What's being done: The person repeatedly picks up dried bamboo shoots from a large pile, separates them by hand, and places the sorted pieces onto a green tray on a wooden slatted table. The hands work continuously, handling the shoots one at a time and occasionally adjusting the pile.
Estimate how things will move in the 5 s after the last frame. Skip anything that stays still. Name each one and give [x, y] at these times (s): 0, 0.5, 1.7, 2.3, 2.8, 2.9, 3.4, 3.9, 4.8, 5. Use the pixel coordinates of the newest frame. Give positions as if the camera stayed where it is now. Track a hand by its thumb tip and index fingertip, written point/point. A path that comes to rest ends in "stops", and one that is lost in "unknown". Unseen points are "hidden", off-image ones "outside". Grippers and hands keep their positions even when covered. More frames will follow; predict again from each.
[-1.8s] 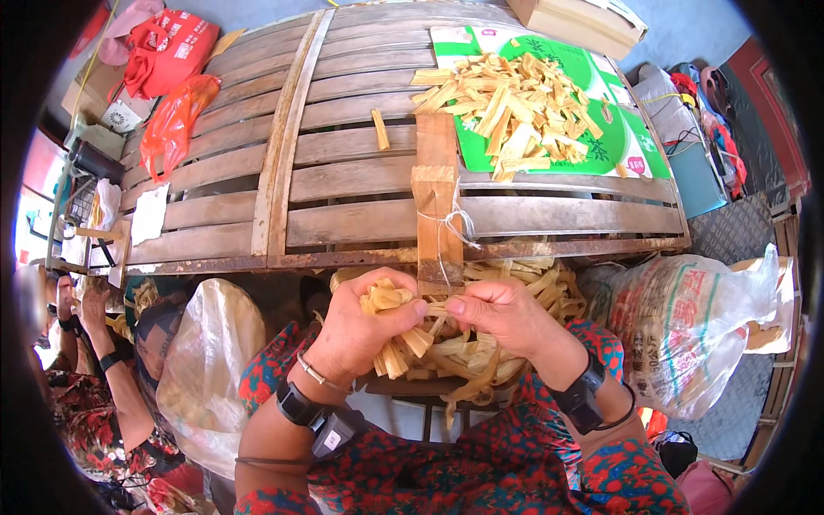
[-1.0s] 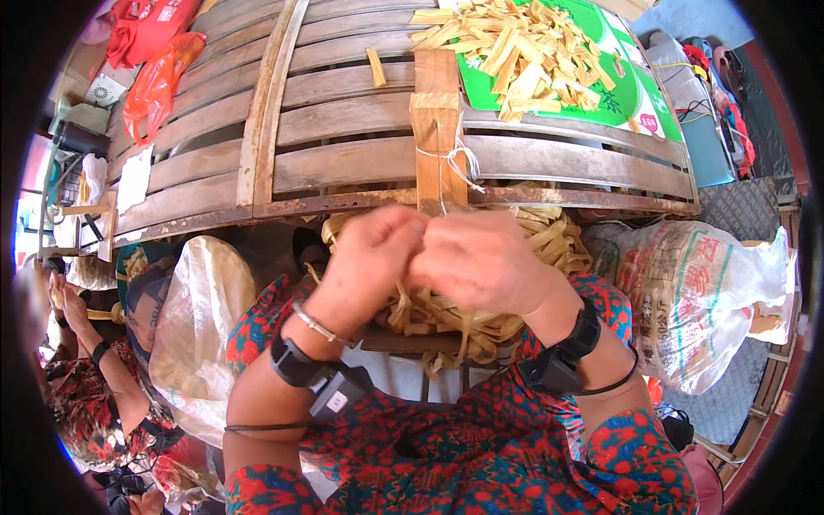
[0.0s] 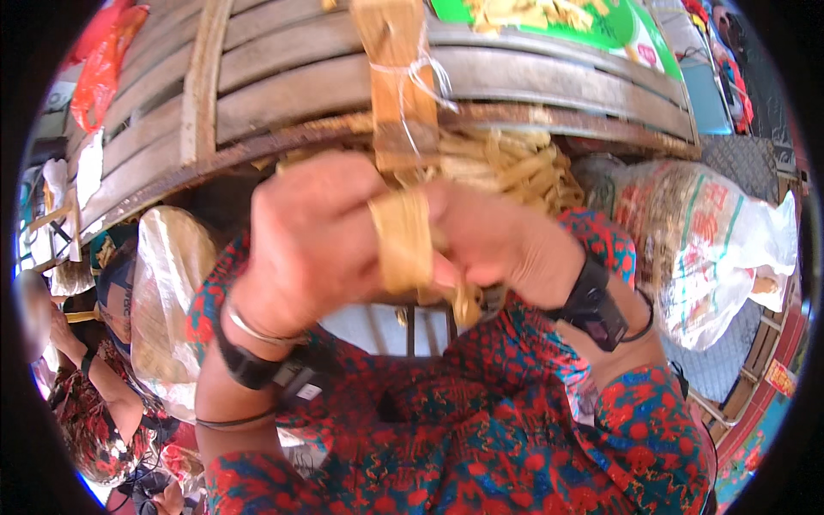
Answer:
bunch of yellow strips: [404, 239] [390, 181] [376, 153] [414, 240] [387, 190] [381, 176] [342, 192] [311, 129] [376, 174] [384, 196]
left hand: [422, 256]/[414, 202] [383, 204]/[393, 186] [358, 151]/[378, 148] [432, 258]/[439, 207] [377, 208]/[397, 185] [372, 196]/[383, 181] [380, 174]/[368, 162] [337, 107]/[343, 88] [387, 186]/[384, 152] [387, 196]/[397, 175]
right hand: [376, 228]/[377, 250] [385, 204]/[410, 198] [402, 142]/[408, 132] [385, 226]/[389, 242] [389, 198]/[411, 200] [397, 183]/[410, 213] [413, 169]/[425, 193] [421, 101]/[440, 99] [408, 156]/[394, 154] [396, 197]/[405, 190]

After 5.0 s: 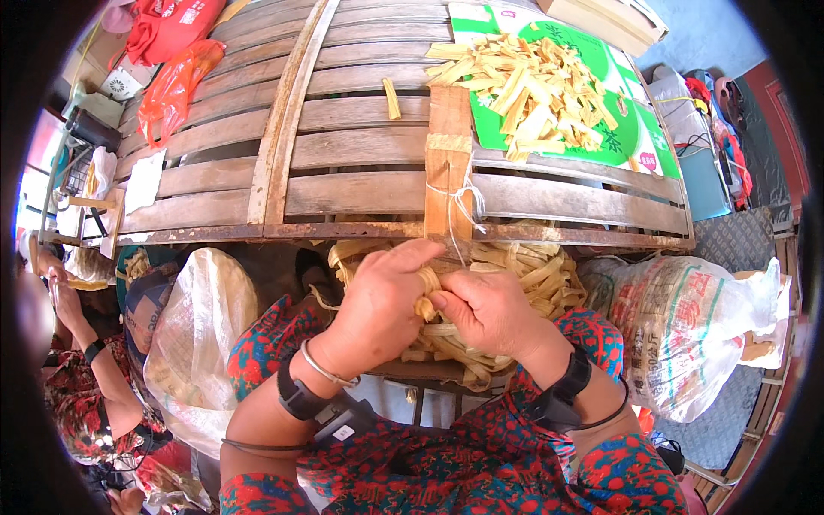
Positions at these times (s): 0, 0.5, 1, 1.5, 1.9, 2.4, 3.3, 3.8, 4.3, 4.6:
bunch of yellow strips: [427, 291] [426, 257] [438, 217] [430, 310] [426, 286] [428, 281] [403, 266] [411, 220] hidden hidden
left hand: [429, 292]/[439, 277] [425, 272]/[423, 249] [425, 211]/[423, 213] [458, 309]/[449, 318] [452, 318]/[470, 257] [430, 291]/[448, 265] [440, 284]/[436, 269] [428, 218]/[418, 218] [407, 326]/[401, 303] [416, 329]/[412, 315]
right hand: [437, 294]/[443, 288] [452, 261]/[446, 301] [468, 215]/[479, 216] [450, 293]/[444, 287] [448, 265]/[445, 289] [455, 272]/[445, 275] [443, 276]/[436, 308] [465, 218]/[479, 212] [537, 160]/[539, 132] [495, 295]/[495, 287]

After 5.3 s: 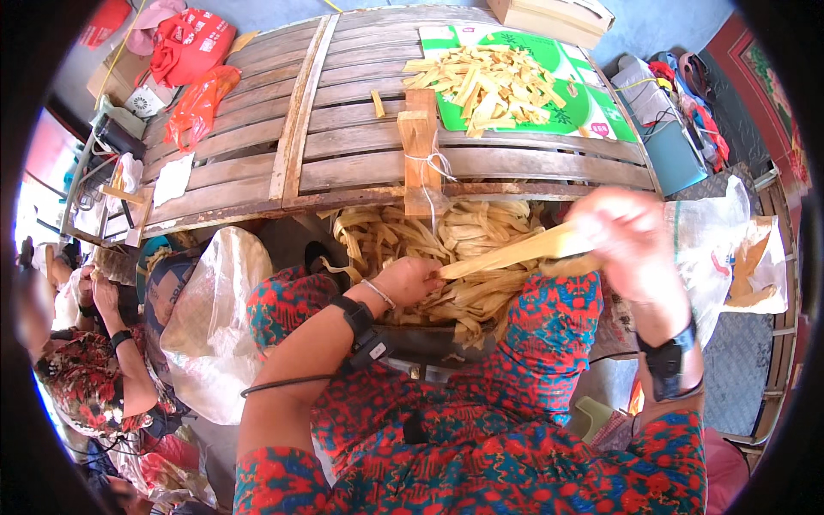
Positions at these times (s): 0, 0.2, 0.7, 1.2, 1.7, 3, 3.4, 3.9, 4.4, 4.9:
bunch of long yellow strips: [515, 252] [637, 244] [529, 238] [506, 193] hidden [412, 207] [407, 191] [417, 176] [437, 256] [402, 207]
left hand: [442, 286]/[435, 280] [447, 283]/[439, 277] [517, 220]/[528, 200] [313, 218]/[313, 206] [423, 181]/[436, 163] [417, 212]/[415, 201] [389, 176]/[393, 170] [404, 174]/[402, 175] [448, 264]/[445, 277] [417, 205]/[414, 188]

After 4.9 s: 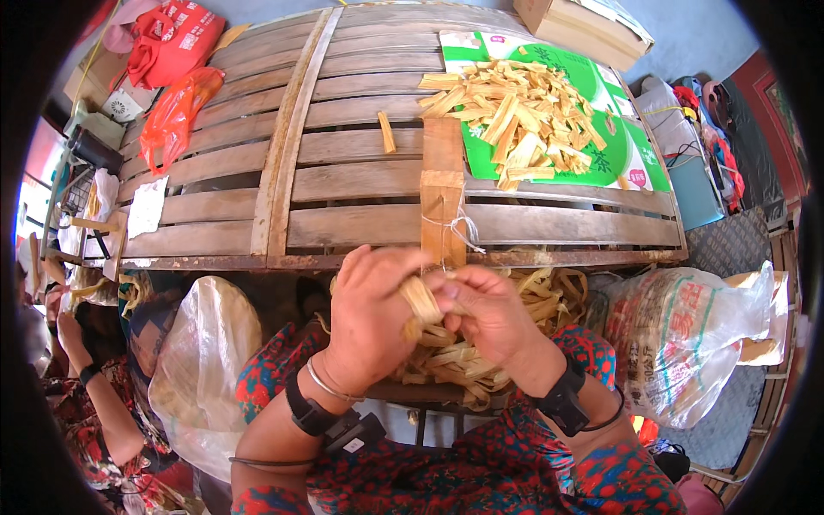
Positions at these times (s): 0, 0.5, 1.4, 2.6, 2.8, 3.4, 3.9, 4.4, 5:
bunch of long yellow strips: [420, 301] [411, 303] [424, 270] [427, 315] [403, 315] [407, 241] [457, 396] [418, 308] [410, 306]
left hand: [440, 304]/[437, 281] [401, 282]/[404, 277] [417, 267]/[426, 255] [425, 306]/[429, 307] [385, 281]/[393, 288] [415, 235]/[411, 238] [476, 407]/[475, 409] [438, 308]/[430, 289] [391, 278]/[393, 269]
right hand: [449, 284]/[433, 280] [448, 301]/[446, 341] [443, 274]/[458, 268] [442, 314]/[443, 344] [459, 310]/[459, 351] [464, 238]/[479, 238] [454, 340]/[476, 334] [441, 295]/[434, 288] [467, 304]/[464, 345]

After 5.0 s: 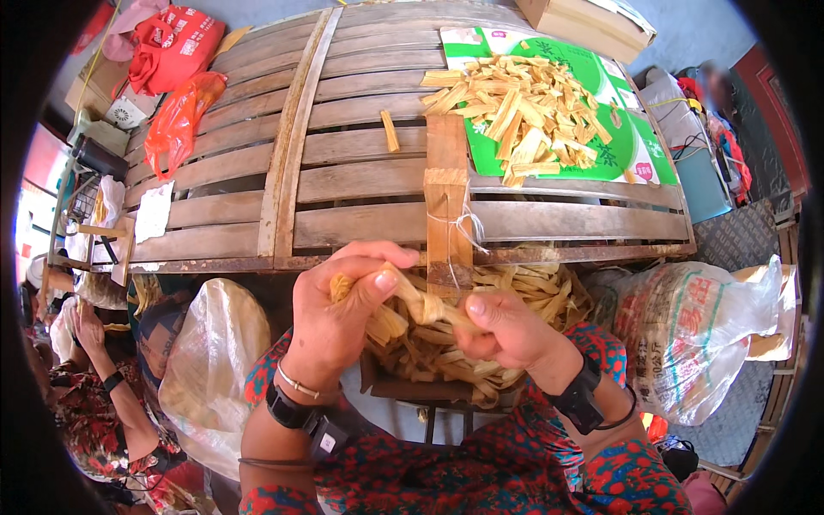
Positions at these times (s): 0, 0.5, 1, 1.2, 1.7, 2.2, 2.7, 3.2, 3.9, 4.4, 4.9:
bunch of long yellow strips: [415, 305] [434, 258] [425, 326] [452, 379] [433, 305] [427, 327] [422, 284] [421, 308] [425, 305] [405, 314] [420, 309]
left hand: [396, 278]/[397, 269] [421, 252]/[418, 247] [449, 308]/[453, 320] [472, 420]/[496, 405] [441, 317]/[449, 295] [406, 304]/[410, 317] [419, 278]/[415, 268] [421, 277]/[433, 270] [439, 319]/[442, 287] [389, 288]/[398, 289] [450, 322]/[448, 295]
right hand: [472, 303]/[469, 344] [466, 254]/[473, 260] [440, 334]/[457, 325] [459, 309]/[473, 313] [456, 297]/[452, 296] [467, 316]/[473, 360] [463, 273]/[469, 280] [444, 286]/[456, 290] [453, 292]/[443, 291] [455, 311]/[457, 349] [452, 305]/[454, 311]

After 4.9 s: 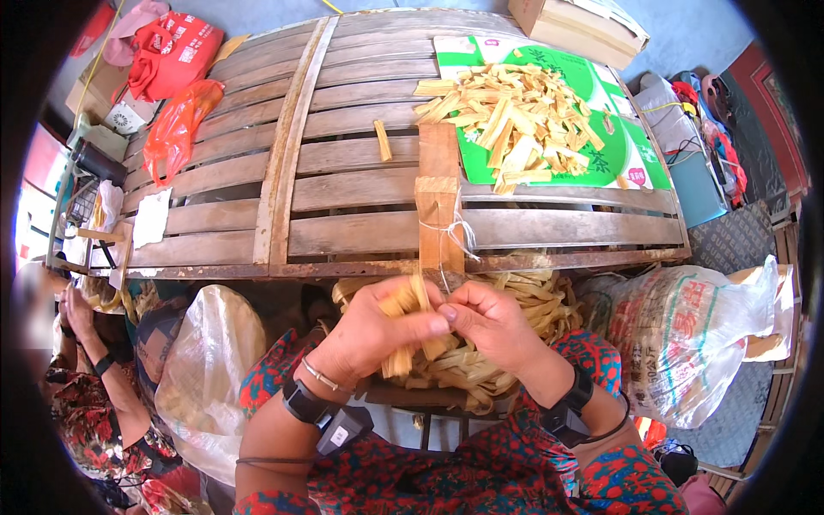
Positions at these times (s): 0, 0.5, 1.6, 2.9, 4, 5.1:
bunch of long yellow strips: [411, 315] [405, 260] [446, 328] [421, 285] [428, 341] [423, 298]
left hand: [440, 329]/[438, 302] [410, 258]/[404, 250] [439, 339]/[454, 317] [410, 275]/[402, 275] [442, 350]/[448, 328] [421, 287]/[410, 282]
right hand: [442, 312]/[445, 318] [461, 254]/[477, 250] [431, 322]/[440, 335] [456, 282]/[458, 289] [416, 335]/[408, 338] [451, 292]/[451, 302]

